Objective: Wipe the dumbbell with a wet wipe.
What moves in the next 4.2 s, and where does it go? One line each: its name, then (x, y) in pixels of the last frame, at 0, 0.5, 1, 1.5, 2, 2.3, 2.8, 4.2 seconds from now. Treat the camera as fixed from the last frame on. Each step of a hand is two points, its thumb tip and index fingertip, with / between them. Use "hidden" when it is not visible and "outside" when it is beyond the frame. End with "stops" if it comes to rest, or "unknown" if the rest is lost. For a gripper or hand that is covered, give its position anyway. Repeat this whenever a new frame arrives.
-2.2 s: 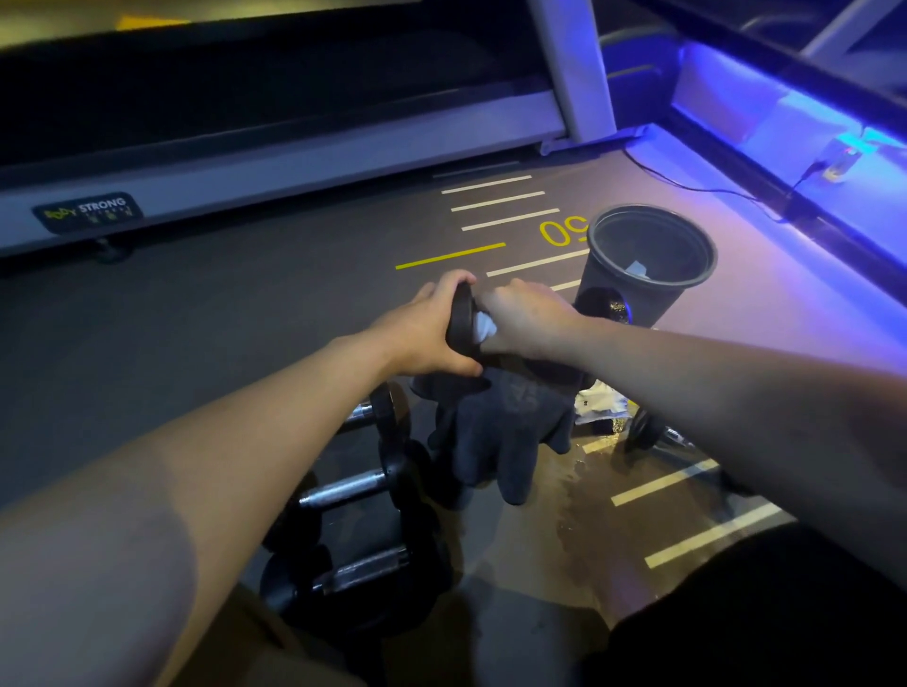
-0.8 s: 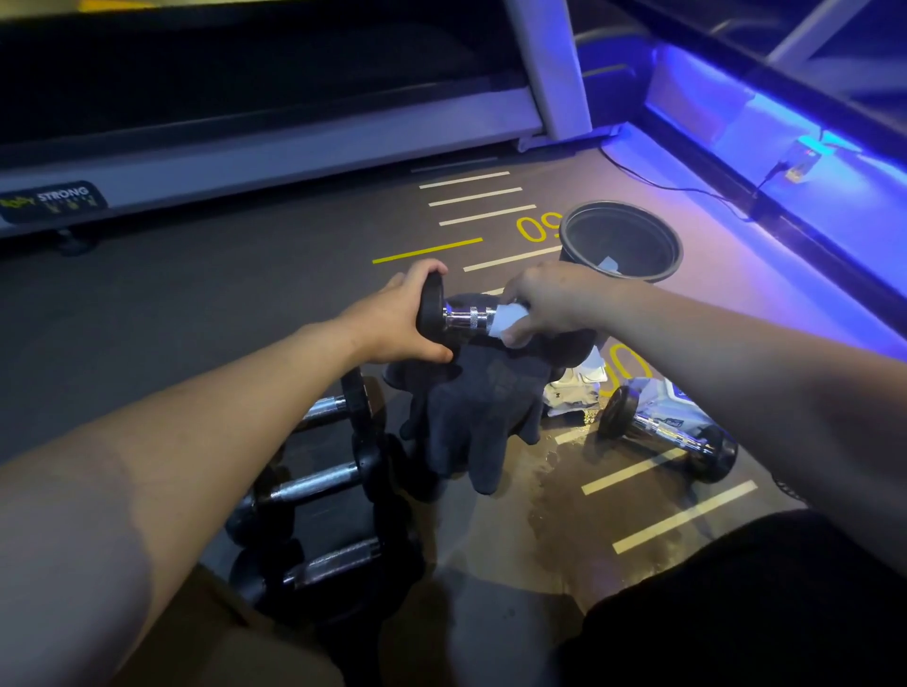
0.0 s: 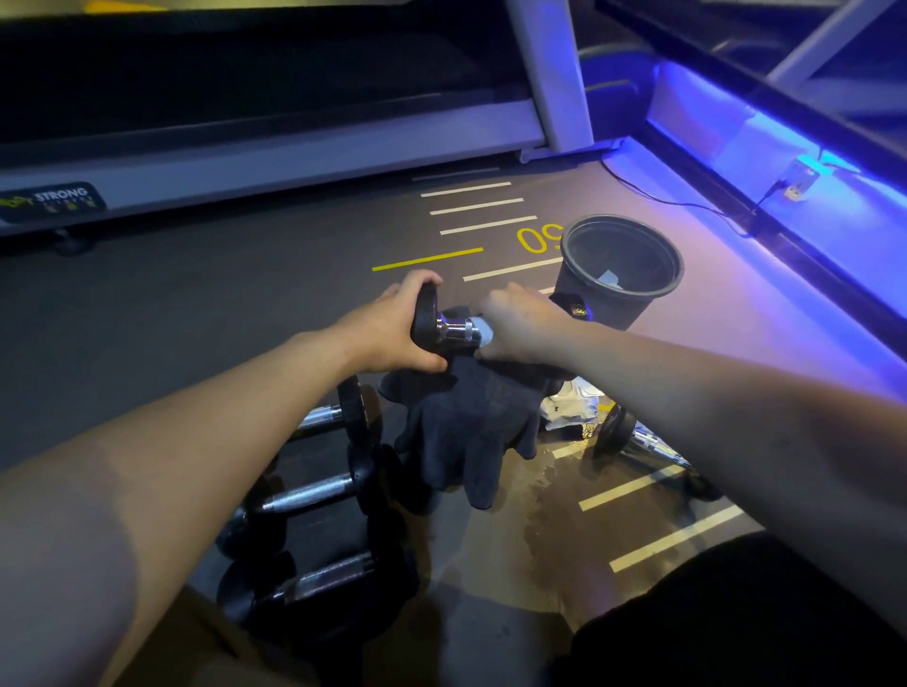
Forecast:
round-headed black dumbbell with chrome handle: (492, 333) (500, 335) (499, 335) (499, 335) (481, 313) stops
white wet wipe: (482, 333) (472, 333) (535, 338) (541, 335) (516, 331) (507, 334) (505, 345) (504, 327)
left hand: (445, 366)/(439, 280) (453, 372)/(449, 283) (451, 371)/(448, 283) (452, 370)/(441, 286) (438, 318)/(429, 218) (431, 317)/(422, 221) (432, 321)/(425, 223) (445, 325)/(441, 224)
right hand: (478, 350)/(484, 327) (478, 351)/(475, 331) (530, 359)/(533, 317) (540, 358)/(543, 328) (499, 350)/(505, 325) (498, 358)/(504, 301) (503, 350)/(511, 326) (488, 339)/(507, 323)

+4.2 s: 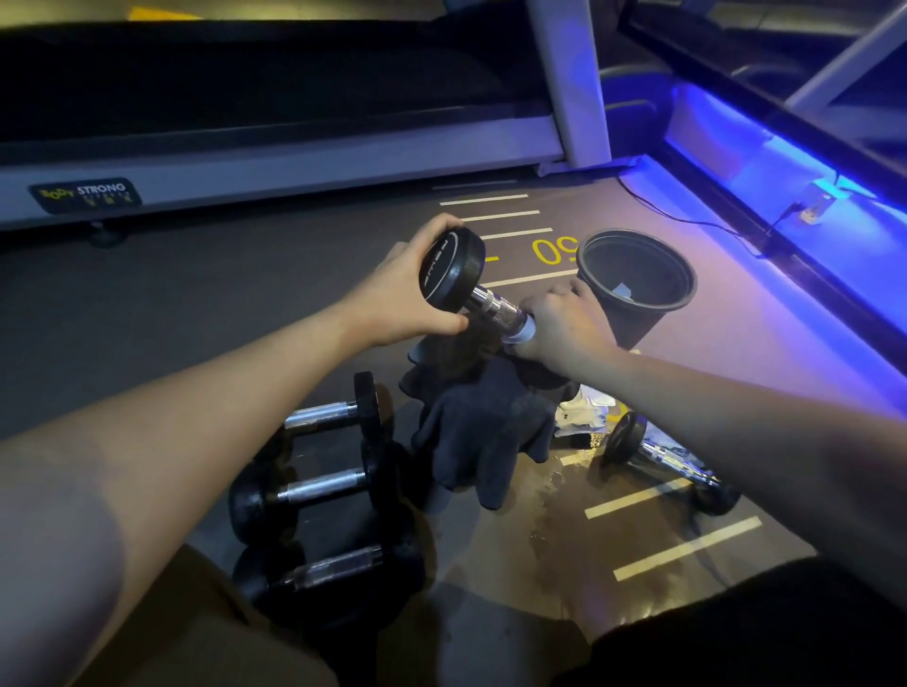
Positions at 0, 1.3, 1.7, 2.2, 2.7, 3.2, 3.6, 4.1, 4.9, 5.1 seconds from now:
round-headed black dumbbell with chrome handle: (503, 314) (496, 320) (497, 320) (495, 321) (495, 320) (481, 328) (555, 304) (747, 384) (669, 512) (670, 515)
white wet wipe: (522, 331) (522, 334) (520, 337) (523, 345) (569, 309) (541, 335) (620, 317) (822, 402) (718, 538) (716, 540)
left hand: (469, 324)/(470, 229) (458, 336)/(454, 236) (461, 334)/(456, 236) (460, 335)/(454, 238) (457, 337)/(451, 238) (422, 347)/(434, 258) (490, 322)/(512, 234) (661, 396)/(699, 331) (616, 516)/(637, 478) (620, 521)/(642, 483)
right hand: (506, 342)/(524, 327) (503, 366)/(526, 305) (499, 350)/(527, 332) (509, 352)/(521, 329) (563, 306)/(568, 283) (531, 344)/(529, 305) (613, 323)/(614, 295) (801, 407)/(813, 379) (708, 540)/(710, 512) (709, 541)/(708, 520)

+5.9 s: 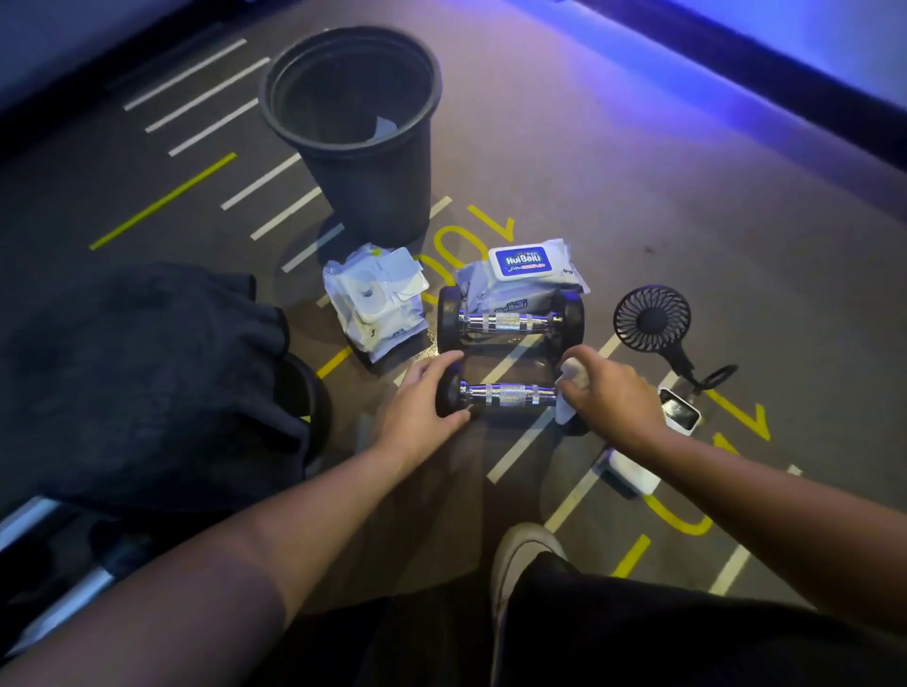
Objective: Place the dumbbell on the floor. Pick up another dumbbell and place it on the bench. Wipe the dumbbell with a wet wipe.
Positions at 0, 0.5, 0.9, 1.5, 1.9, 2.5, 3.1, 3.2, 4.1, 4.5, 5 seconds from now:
hexagonal black dumbbell with chrome handle: (21, 521) (21, 521) (21, 521) (21, 521) (21, 521) (7, 525) outside outside outside outside outside
white wet wipe: (570, 385) (532, 328) (82, 277) outside outside (60, 479) (27, 482) outside outside (65, 235) (76, 263)
left hand: (468, 413)/(460, 351) (410, 394)/(397, 313) outside outside outside outside outside outside outside outside outside
right hand: (561, 373)/(564, 361) (513, 324)/(508, 294) (31, 295)/(3, 227) outside outside (36, 492)/(36, 449) (39, 481)/outside outside outside (60, 242)/(5, 183) (62, 260)/(24, 211)

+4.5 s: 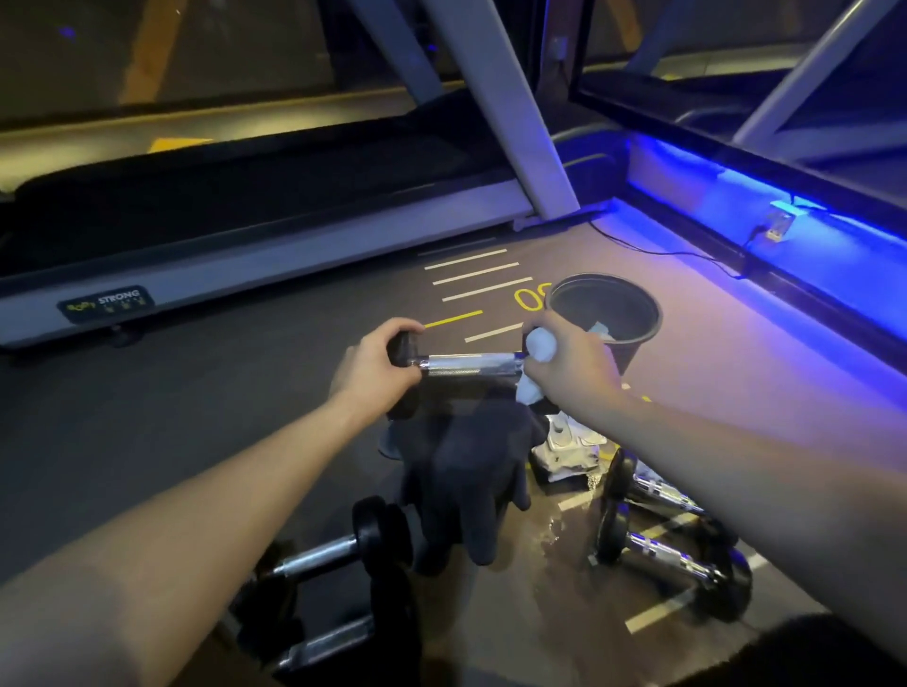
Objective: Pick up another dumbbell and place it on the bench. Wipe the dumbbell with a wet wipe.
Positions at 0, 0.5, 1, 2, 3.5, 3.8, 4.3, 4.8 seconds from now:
hexagonal black dumbbell with chrome handle: (472, 364) (463, 370) (464, 370) (441, 356) (437, 358) (437, 348) (439, 348) (438, 361)
white wet wipe: (536, 358) (527, 368) (528, 368) (503, 394) (441, 359) (409, 362) hidden hidden
left hand: (413, 374)/(423, 331) (427, 389)/(388, 314) (406, 400)/(400, 332) (391, 358)/(381, 272) (393, 358)/(378, 273) (388, 357)/(374, 273) (394, 352)/(381, 272) (390, 362)/(379, 276)
right hand: (534, 360)/(526, 334) (525, 366)/(519, 343) (523, 369)/(518, 337) (496, 383)/(516, 325) (438, 341)/(436, 339) (401, 340)/(404, 309) (392, 349)/(401, 335) (387, 357)/(411, 352)

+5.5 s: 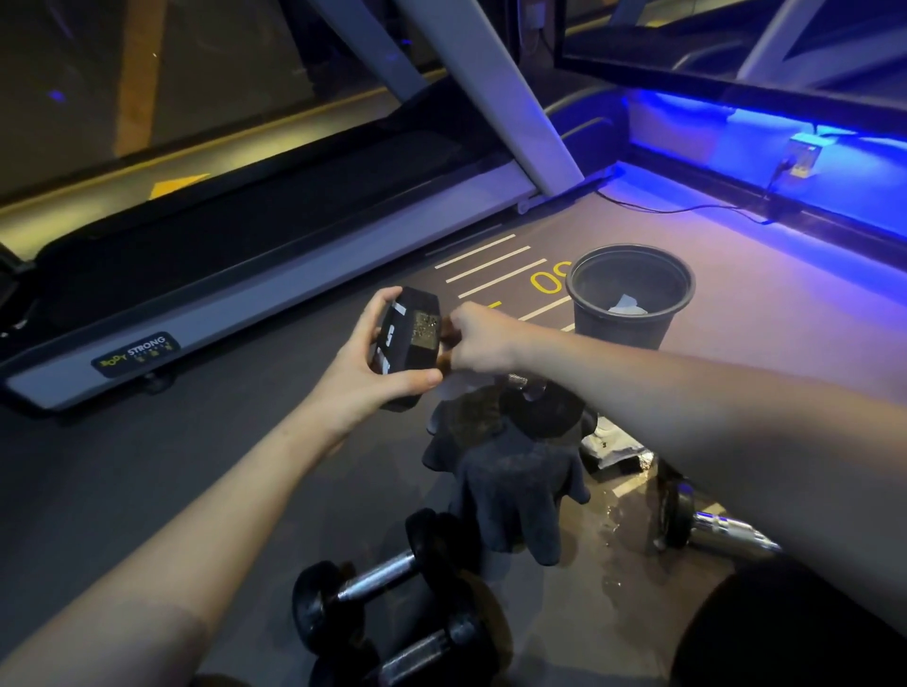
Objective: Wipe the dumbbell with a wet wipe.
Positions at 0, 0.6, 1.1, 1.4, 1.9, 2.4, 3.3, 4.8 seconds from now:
right hand: (442, 364)/(452, 362) (453, 361)/(450, 363) (440, 368)/(440, 351) (427, 377)/(452, 365) (430, 376)/(452, 362) (429, 372)/(426, 345) (430, 379)/(452, 366) (468, 379)/(479, 362)

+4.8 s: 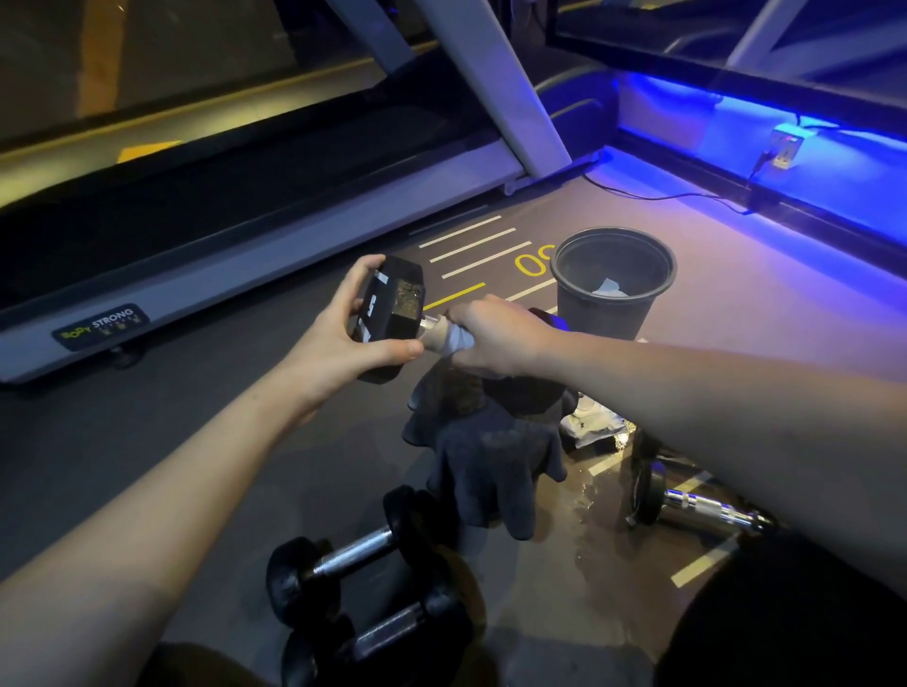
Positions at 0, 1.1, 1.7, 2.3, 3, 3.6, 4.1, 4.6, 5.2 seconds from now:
white wet wipe: (456, 339) (486, 347) (499, 357) (514, 364) (502, 365) (518, 362) (504, 369) (512, 369) (513, 365)
left hand: (418, 346)/(391, 255) (419, 349)/(394, 264) (417, 347)/(391, 260) (422, 343)/(394, 257) (416, 346)/(389, 261) (427, 345)/(399, 258) (421, 348)/(393, 261) (421, 352)/(392, 261) (413, 355)/(384, 272)
right hand: (450, 353)/(461, 337) (497, 377)/(495, 339) (466, 345)/(469, 323) (502, 378)/(490, 339) (499, 391)/(509, 325) (511, 378)/(493, 334) (494, 382)/(492, 325) (501, 386)/(488, 336) (508, 366)/(502, 315)

